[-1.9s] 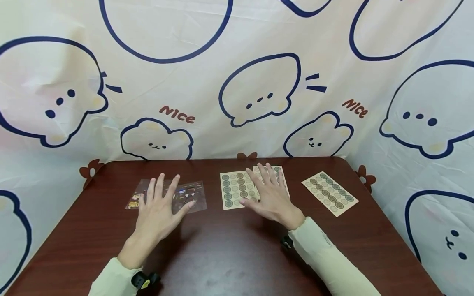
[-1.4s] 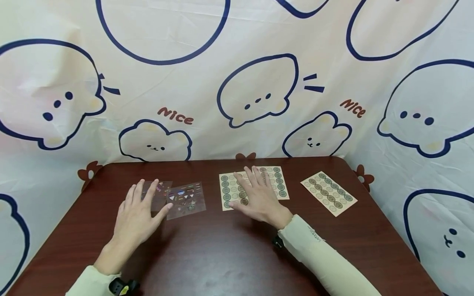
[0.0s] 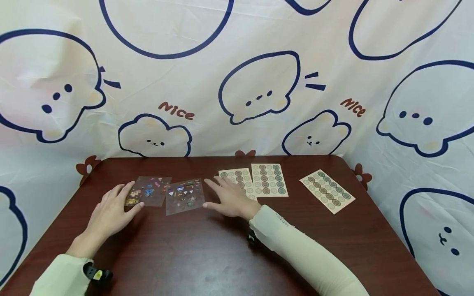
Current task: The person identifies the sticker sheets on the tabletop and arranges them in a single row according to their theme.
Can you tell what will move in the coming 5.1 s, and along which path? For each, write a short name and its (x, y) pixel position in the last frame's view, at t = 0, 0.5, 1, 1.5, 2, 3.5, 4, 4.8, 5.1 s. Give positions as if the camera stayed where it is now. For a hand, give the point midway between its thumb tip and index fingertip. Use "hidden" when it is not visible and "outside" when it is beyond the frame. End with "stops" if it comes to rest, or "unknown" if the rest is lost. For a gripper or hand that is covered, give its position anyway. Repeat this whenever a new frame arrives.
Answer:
clear sticker sheet with colorful cartoon figures: (149, 192) (149, 191) (148, 192) (144, 197) (140, 205) (139, 218) stops
left hand: (134, 193) (134, 192) (132, 190) (127, 196) (123, 205) (123, 213) stops
right hand: (199, 192) (187, 195) (173, 201) (164, 205) (154, 213) (149, 214) stops

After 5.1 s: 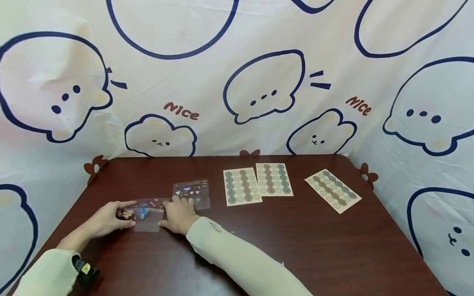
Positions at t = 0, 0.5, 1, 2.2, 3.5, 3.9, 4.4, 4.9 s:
clear sticker sheet with colorful cartoon figures: (144, 214) (144, 213) (142, 214) (144, 217) (156, 222) (161, 226) (164, 235) (164, 241)
left hand: (132, 213) (133, 212) (131, 210) (131, 213) (145, 216) (149, 219) (153, 227) (153, 234)
right hand: (154, 215) (153, 212) (152, 211) (153, 213) (167, 220) (172, 225) (176, 232) (176, 239)

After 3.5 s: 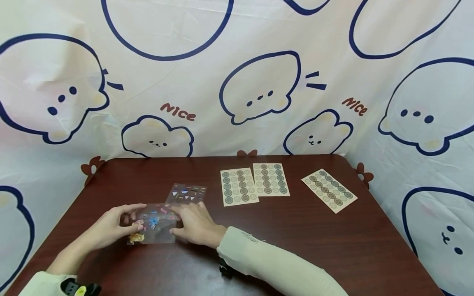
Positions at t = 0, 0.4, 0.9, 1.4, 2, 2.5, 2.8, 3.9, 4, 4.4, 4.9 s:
clear sticker sheet with colorful cartoon figures: (153, 223) (158, 227) (161, 235) (161, 241) stops
left hand: (142, 217) (146, 219) (150, 227) (150, 234) stops
right hand: (164, 220) (169, 225) (173, 232) (173, 239) (172, 240) (173, 243) (173, 245) (171, 242) stops

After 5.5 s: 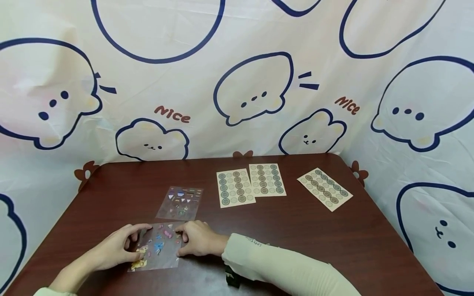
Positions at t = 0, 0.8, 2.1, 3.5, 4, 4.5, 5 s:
left hand: (146, 240) (145, 231) (155, 204) (162, 204) stops
right hand: (170, 243) (173, 230) (188, 206) stops

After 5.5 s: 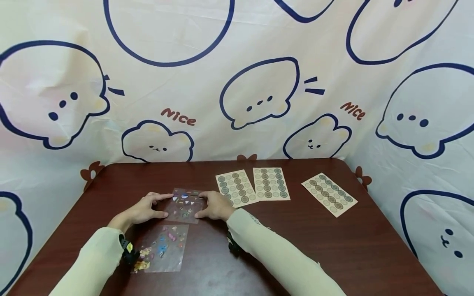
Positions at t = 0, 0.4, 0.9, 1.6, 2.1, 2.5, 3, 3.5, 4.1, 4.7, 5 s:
clear sticker sheet with small shiny hearts and gems: (184, 206) (185, 205) (186, 204) (186, 206) (185, 205) (184, 207) (184, 209) (187, 213) (191, 216) (198, 220) (200, 223)
left hand: (166, 205) (167, 204) (168, 205) (168, 206) (166, 203) (165, 205) (166, 206) (169, 210) (171, 213) (175, 218) (179, 219)
right hand: (192, 206) (193, 205) (194, 204) (193, 203) (193, 200) (192, 203) (194, 206) (198, 209) (201, 211) (207, 215) (210, 218)

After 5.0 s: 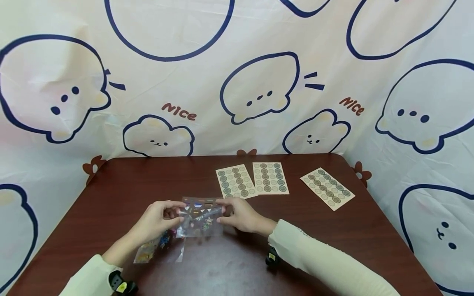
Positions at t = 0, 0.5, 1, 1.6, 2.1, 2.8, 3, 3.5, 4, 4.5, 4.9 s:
clear sticker sheet with small shiny hearts and gems: (201, 216) (204, 224) (206, 232) (209, 236) stops
left hand: (180, 212) (183, 218) (187, 226) (190, 232) (189, 233) stops
right hand: (211, 212) (213, 218) (216, 226) (219, 231) stops

